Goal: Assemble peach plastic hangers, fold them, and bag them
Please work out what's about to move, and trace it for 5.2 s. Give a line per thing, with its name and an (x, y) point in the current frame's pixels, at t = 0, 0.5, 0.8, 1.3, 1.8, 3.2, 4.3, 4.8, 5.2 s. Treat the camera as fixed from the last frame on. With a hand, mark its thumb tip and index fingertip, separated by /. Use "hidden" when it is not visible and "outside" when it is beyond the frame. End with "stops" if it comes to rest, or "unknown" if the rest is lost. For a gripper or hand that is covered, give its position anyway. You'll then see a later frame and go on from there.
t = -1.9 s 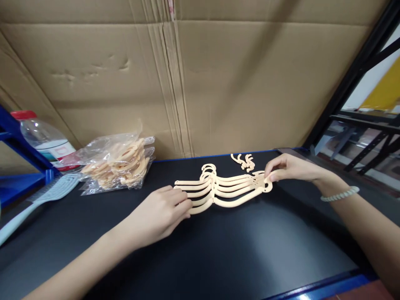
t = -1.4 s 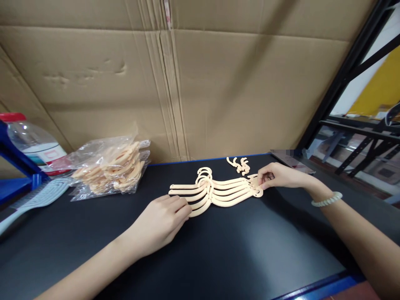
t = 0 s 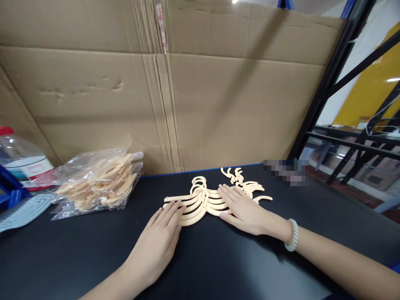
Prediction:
peach plastic hanger: (205, 209) (205, 209) (204, 210) (203, 212) (205, 210) (205, 210) (205, 210) (208, 202) (224, 181)
small peach hanger end piece: hidden hidden hidden hidden hidden hidden (167, 225) (141, 200) (149, 201)
left hand: (179, 226)/(187, 209) (179, 225)/(188, 208) (179, 228)/(190, 212) (187, 248)/(200, 249) (188, 246)/(199, 239) (189, 256)/(202, 254) (184, 226)/(182, 230) (162, 204)/(158, 206) (163, 208)/(160, 211)
right hand: (220, 215)/(217, 191) (220, 216)/(216, 190) (218, 219)/(213, 192) (217, 237)/(206, 232) (216, 230)/(214, 195) unknown

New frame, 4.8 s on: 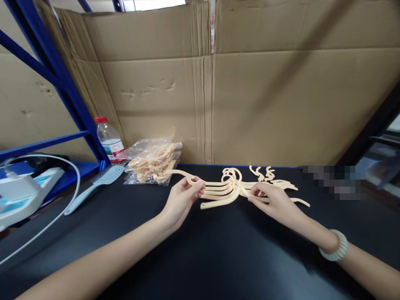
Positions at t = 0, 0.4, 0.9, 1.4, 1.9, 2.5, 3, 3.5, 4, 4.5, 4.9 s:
peach plastic hanger: (239, 191) (260, 173) (259, 180) (257, 183) (257, 183) (242, 188) (236, 191) (241, 200) (240, 206) stops
small peach hanger end piece: (187, 177) (193, 178) (198, 181) (197, 183) (190, 186) (193, 205) (188, 200) (191, 205) (189, 212) stops
small peach hanger end piece: hidden hidden hidden hidden hidden hidden hidden hidden (271, 170) (274, 164) (216, 207)
left hand: (205, 182)/(201, 184) (206, 185)/(203, 187) (207, 188)/(204, 190) (209, 194)/(202, 194) (208, 193)/(199, 193) (234, 254)/(245, 231) (233, 243)/(228, 204) (234, 250)/(235, 211) (235, 251)/(235, 216) (236, 247)/(244, 217) (233, 216)/(231, 210)
right hand: (250, 196)/(253, 200) (262, 184)/(258, 180) (263, 185)/(260, 185) (262, 189)/(259, 189) (259, 191)/(255, 186) (253, 193)/(249, 192) (245, 196)/(242, 199) (256, 185)/(255, 190) (271, 174)/(267, 176) (283, 161)/(279, 161) (240, 209)/(241, 205)

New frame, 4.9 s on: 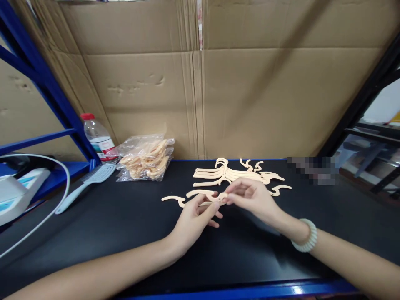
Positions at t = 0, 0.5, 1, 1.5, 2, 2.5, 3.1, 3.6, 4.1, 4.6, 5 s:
peach plastic hanger: (223, 178) (224, 177) (226, 166) (233, 168) (236, 171) (234, 174) (229, 174) (229, 163) (232, 163) (230, 193) (232, 192)
small peach hanger end piece: (206, 196) (185, 169) (168, 171) (173, 173) (175, 174) (175, 175) (169, 179) (166, 180) (186, 173) (181, 188) (181, 188)
left hand: (221, 203)/(220, 198) (201, 175)/(197, 176) (188, 179)/(185, 179) (188, 181)/(185, 182) (188, 184)/(185, 184) (189, 186)/(183, 187) (188, 189)/(177, 188) (187, 184)/(181, 183) (199, 213)/(205, 207) (197, 206)/(201, 206) (197, 204)/(203, 203)
right hand: (227, 196)/(229, 193) (245, 180)/(243, 179) (244, 175)/(245, 177) (248, 175)/(242, 174) (249, 175)/(243, 175) (248, 177)/(241, 176) (247, 180)/(239, 179) (247, 176)/(242, 174) (249, 177)/(247, 179) (258, 199)/(256, 200) (260, 201)/(253, 196)

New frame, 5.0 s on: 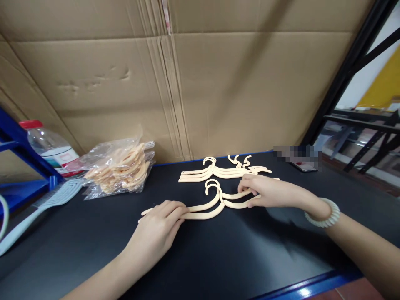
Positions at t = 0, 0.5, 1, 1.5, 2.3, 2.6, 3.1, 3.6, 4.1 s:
peach plastic hanger: (212, 174) (212, 174) (212, 174) (212, 174) (212, 174) (212, 174) (212, 174) (212, 174) (220, 152)
small peach hanger end piece: (148, 212) (148, 208) (147, 209) (161, 208) stops
small peach hanger end piece: hidden hidden hidden (251, 162) (245, 162) (248, 155) (182, 218) (183, 211) (157, 208)
left hand: (182, 217)/(190, 214) (182, 209)/(188, 206) (183, 212)/(191, 207) (172, 201)/(176, 197) (167, 200)/(171, 198) (177, 211)/(181, 208) (213, 227)/(210, 213) (205, 221)/(201, 223) (185, 216)/(181, 213)
right hand: (251, 202)/(244, 197) (248, 194)/(245, 194) (248, 189)/(245, 189) (259, 161)/(254, 162) (247, 163)/(242, 164) (255, 150)/(250, 148) (209, 221)/(210, 212) (231, 180)/(227, 180) (237, 167)/(235, 165)

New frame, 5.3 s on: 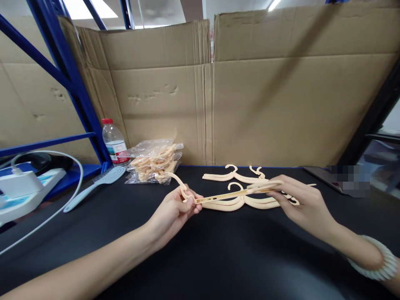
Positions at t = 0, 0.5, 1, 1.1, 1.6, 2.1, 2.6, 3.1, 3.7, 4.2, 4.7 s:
peach plastic hanger: (250, 190) (244, 177) (244, 183) (242, 189) (244, 202) (247, 203) (247, 198) (247, 196) (249, 198) stops
small peach hanger end piece: (184, 189) (178, 192) (190, 206) (187, 210) (182, 207) (183, 206) (184, 201) (183, 199) (181, 201) (194, 200) (197, 198)
left hand: (200, 202)/(190, 198) (200, 195)/(190, 196) (220, 245)/(229, 253) (218, 245)/(230, 256) (215, 238)/(221, 241) (215, 234)/(225, 221) (220, 240)/(226, 202) (214, 222)/(219, 190) (210, 217)/(214, 190) (216, 228)/(224, 218) (217, 231)/(227, 225)
right hand: (272, 190)/(261, 191) (270, 192)/(261, 188) (267, 194)/(264, 199) (266, 199)/(263, 205) (272, 211)/(267, 216) (276, 208)/(263, 190) (259, 216)/(259, 191) (281, 208)/(268, 181) (294, 200)/(280, 191) (291, 199)/(286, 198) (295, 191)/(293, 194)

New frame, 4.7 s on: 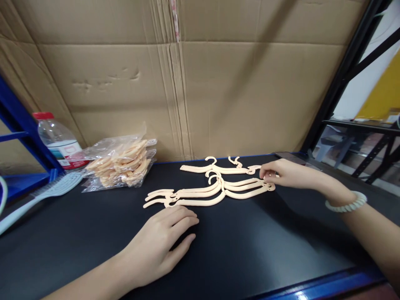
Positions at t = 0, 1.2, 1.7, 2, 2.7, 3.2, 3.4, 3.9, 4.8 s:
peach plastic hanger: (213, 168) (213, 168) (213, 168) (213, 168) (212, 169) (215, 145) (224, 156) (232, 172) (228, 182)
small peach hanger end piece: (164, 202) (154, 208) (154, 208) (154, 208) hidden hidden hidden hidden hidden
small peach hanger end piece: (234, 162) (234, 161) (230, 155) (197, 193) (156, 196) (139, 186) (142, 188) (153, 190) (152, 193)
left hand: (189, 233)/(201, 225) (187, 234)/(199, 232) (189, 231)/(199, 226) (193, 222)/(198, 198) (166, 192)/(166, 199) (162, 188)/(157, 191) (166, 191)/(162, 193) (169, 195)/(165, 197) (171, 201)/(163, 203)
right hand: (266, 179)/(265, 182) (235, 165)/(242, 166) (234, 157)/(236, 158) (207, 193)/(210, 186) (228, 173)/(229, 175) (232, 157)/(232, 155) (239, 168)/(236, 167) (244, 179)/(240, 177) (247, 183)/(239, 184)

